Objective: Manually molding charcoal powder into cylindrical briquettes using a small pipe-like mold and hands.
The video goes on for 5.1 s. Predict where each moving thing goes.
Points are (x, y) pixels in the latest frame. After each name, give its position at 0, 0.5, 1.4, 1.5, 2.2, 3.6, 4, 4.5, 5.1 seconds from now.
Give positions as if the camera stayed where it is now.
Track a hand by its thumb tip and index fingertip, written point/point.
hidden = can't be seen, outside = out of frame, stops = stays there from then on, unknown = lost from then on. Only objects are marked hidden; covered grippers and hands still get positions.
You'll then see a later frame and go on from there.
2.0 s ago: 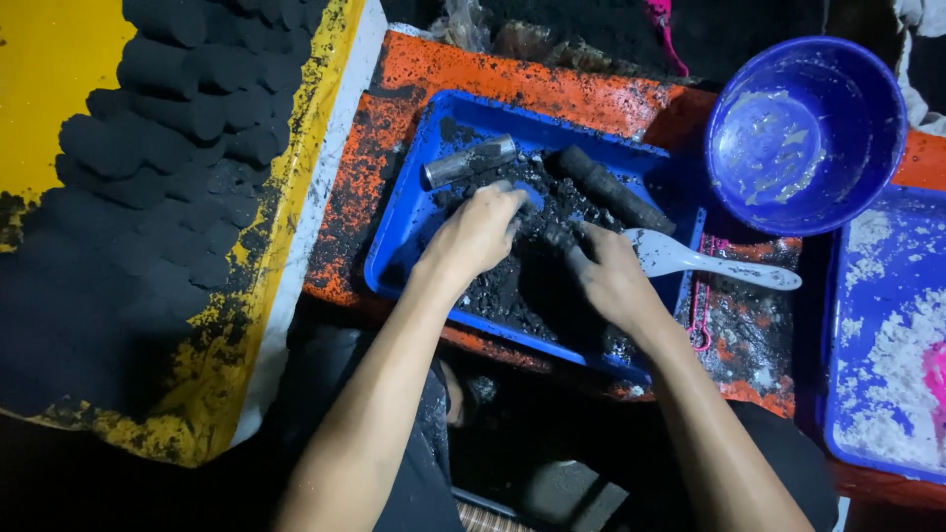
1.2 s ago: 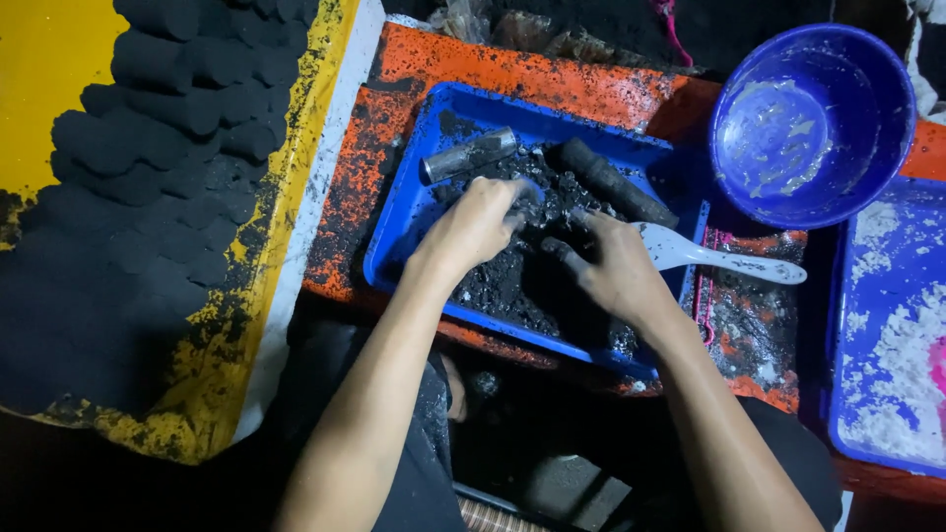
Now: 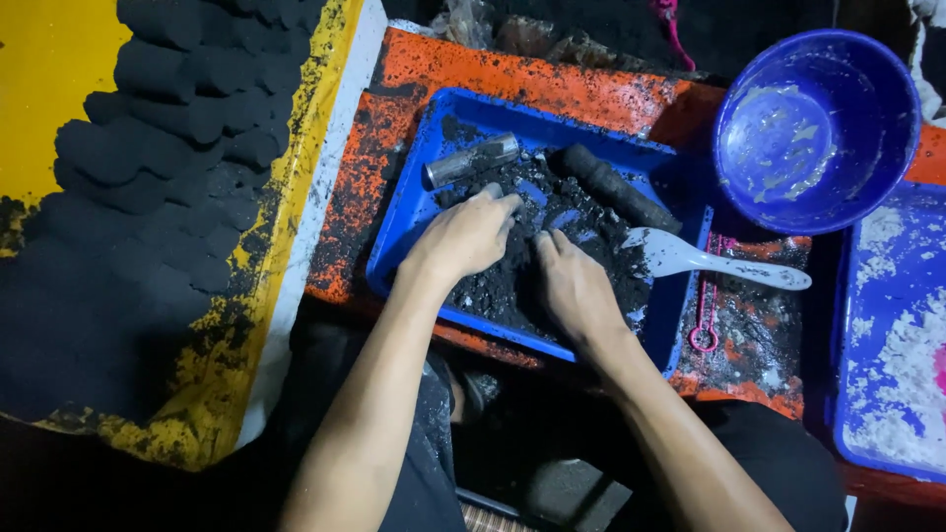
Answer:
black charcoal powder mixture: (529, 263) (534, 264) (534, 263) (534, 260) (547, 255) (541, 245) (545, 247) (552, 263) (549, 261)
left hand: (504, 220)/(514, 202) (511, 226)/(510, 204) (509, 214)/(511, 191) (524, 193)/(522, 172) (582, 210)/(604, 218) (578, 276)/(577, 272) (565, 279)/(554, 280) (533, 242)/(532, 195) (523, 232)/(514, 222)
right hand: (547, 261)/(539, 235) (568, 271)/(572, 216) (523, 269)/(538, 198) (515, 279)/(540, 186) (638, 261)/(598, 213) (586, 199)/(583, 196) (593, 203)/(595, 192) (592, 208)/(608, 176) (594, 210)/(598, 195)

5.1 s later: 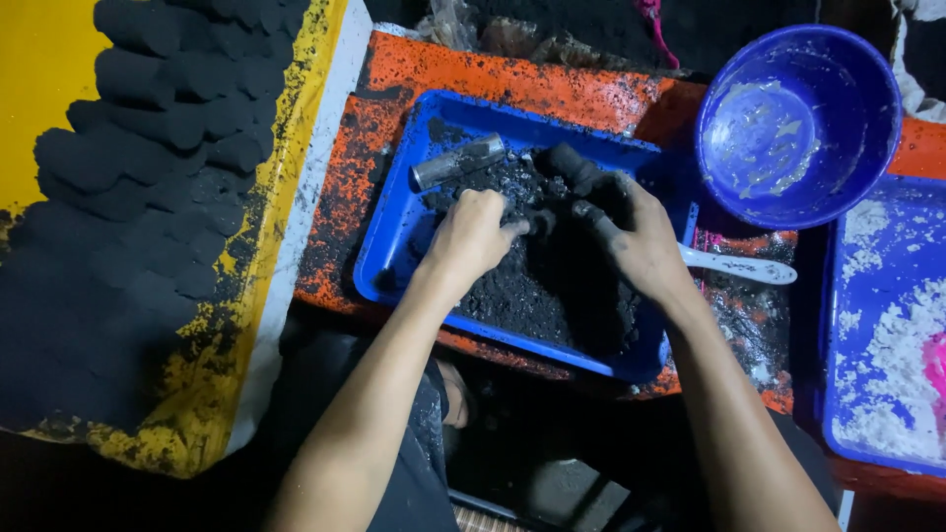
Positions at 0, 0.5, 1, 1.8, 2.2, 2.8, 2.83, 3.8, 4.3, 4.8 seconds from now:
black charcoal powder mixture: (540, 259) (538, 255) (535, 256) (534, 259) (534, 264) (526, 261) (526, 261) (518, 259) (519, 258) (523, 268)
left hand: (513, 230)/(504, 220) (502, 201)/(492, 191) (501, 199)/(485, 192) (499, 216)/(504, 187) (547, 206)/(537, 177) (533, 198)/(531, 183) (526, 196)/(526, 181) (461, 300)/(442, 272) (452, 303)/(459, 270) (515, 245)/(487, 195)
right hand: (582, 207)/(585, 191) (593, 216)/(591, 201) (583, 221)/(581, 188) (571, 232)/(574, 199) (555, 228)/(556, 195) (568, 229)/(557, 203) (567, 225)/(559, 209) (564, 227)/(571, 243) (556, 245)/(560, 237) (537, 270)/(534, 214)

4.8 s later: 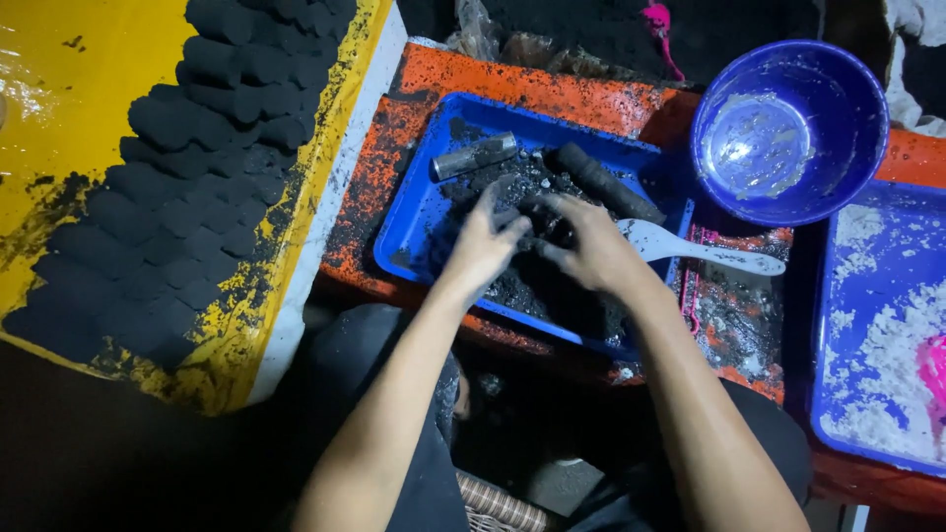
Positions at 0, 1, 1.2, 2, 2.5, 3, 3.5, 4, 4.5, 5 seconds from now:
left hand: (526, 225)/(503, 184) (538, 267)/(507, 204) (526, 242)/(523, 216) (543, 226)/(522, 218) (548, 217)/(536, 234) (543, 215)/(536, 238) (539, 209)/(548, 248) (546, 246)/(547, 224) (541, 219)/(534, 210) (539, 247)/(548, 207)
right hand: (544, 250)/(543, 201) (575, 224)/(578, 188) (573, 225)/(578, 188) (577, 221)/(580, 183) (565, 227)/(559, 211) (574, 218)/(575, 202) (575, 212)/(579, 191) (576, 218)/(575, 191) (573, 228)/(577, 193) (567, 229)/(573, 183)

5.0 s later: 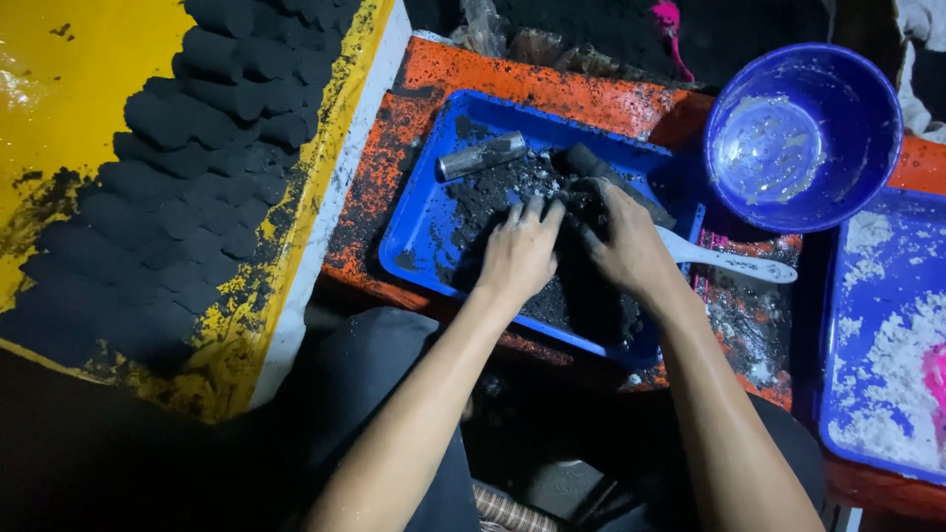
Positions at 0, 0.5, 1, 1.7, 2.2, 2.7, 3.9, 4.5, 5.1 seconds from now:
left hand: (545, 250)/(554, 209) (555, 239)/(548, 238) (535, 227)/(534, 203) (540, 225)/(533, 198) (551, 218)/(545, 216) (549, 243)/(555, 198) (560, 244)/(556, 228) (563, 286)/(568, 255) (553, 247)/(550, 257)
right hand: (576, 233)/(582, 186) (572, 236)/(585, 189) (582, 257)/(563, 213) (577, 230)/(595, 197) (582, 222)/(579, 216) (593, 219)/(591, 234) (583, 233)/(587, 202) (583, 234)/(595, 198) (584, 239)/(594, 199)

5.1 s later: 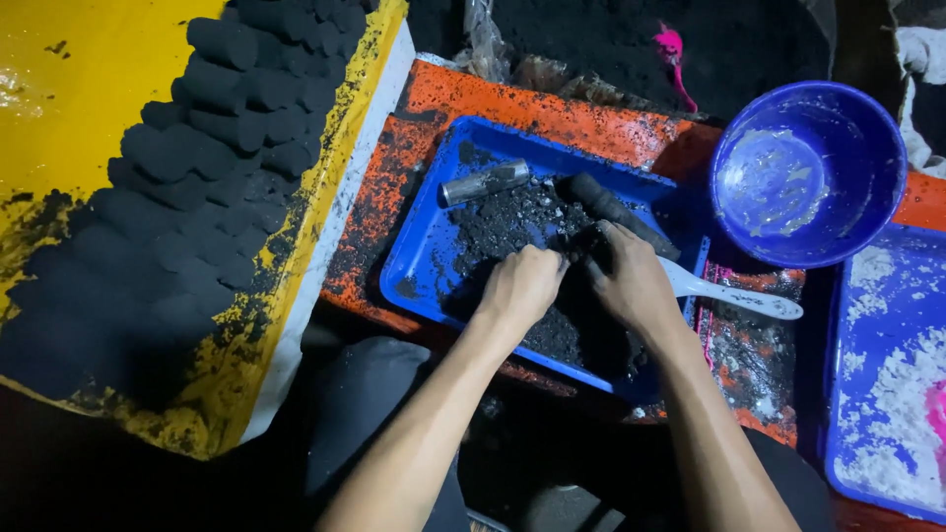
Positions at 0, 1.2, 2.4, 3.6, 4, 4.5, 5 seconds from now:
left hand: (556, 273)/(553, 282) (507, 231)/(501, 219) (544, 198)/(549, 195) (577, 258)/(579, 237) (576, 258)/(560, 260) (547, 246)/(540, 240) (562, 255)/(531, 215)
right hand: (588, 267)/(599, 226) (531, 303)/(520, 258) (603, 240)/(617, 189) (625, 240)/(615, 208) (625, 243)/(616, 213) (627, 245)/(619, 209) (622, 253)/(620, 210)

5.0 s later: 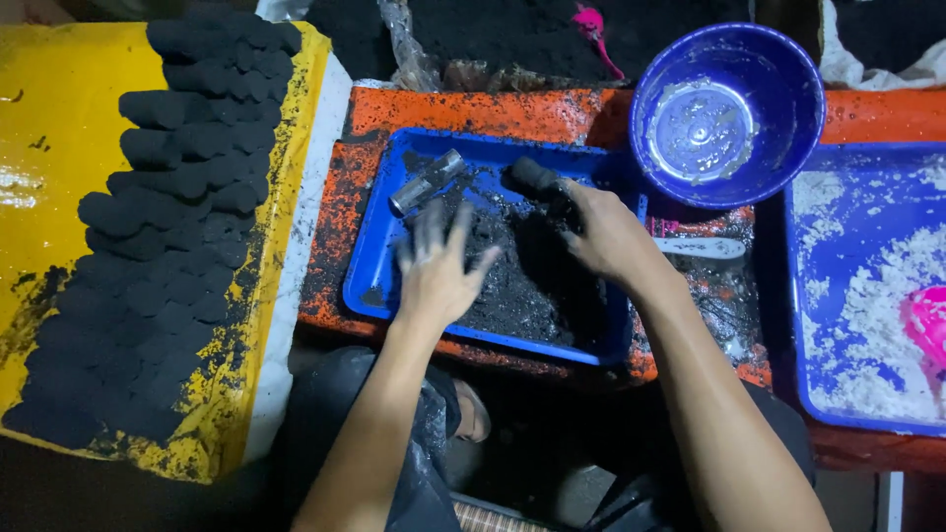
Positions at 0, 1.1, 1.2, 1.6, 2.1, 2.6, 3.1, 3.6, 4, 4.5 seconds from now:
white plastic rice paddle: (673, 245) (673, 245) (673, 245) (673, 245) (673, 245) (684, 259) (514, 286) (489, 281) (489, 285) (500, 288)
black charcoal powder mixture: (517, 266) (527, 265) (525, 264) (515, 241) (530, 252) (517, 270) (476, 266) stops
left hand: (502, 247)/(474, 214) (510, 240)/(492, 263) (510, 237)/(492, 249) (503, 233)/(464, 206) (519, 225)/(507, 216) (514, 245)/(505, 213) (539, 278)/(527, 269) (517, 261)/(521, 283) (523, 266)/(520, 284) (537, 278)/(533, 293)
right hand: (563, 236)/(557, 196) (562, 246)/(557, 212) (561, 254)/(556, 219) (555, 316)/(580, 262) (511, 305)/(525, 236) (614, 276)/(603, 222) (555, 246)/(566, 224) (536, 231)/(530, 227) (539, 224)/(536, 211) (542, 219)/(540, 198)

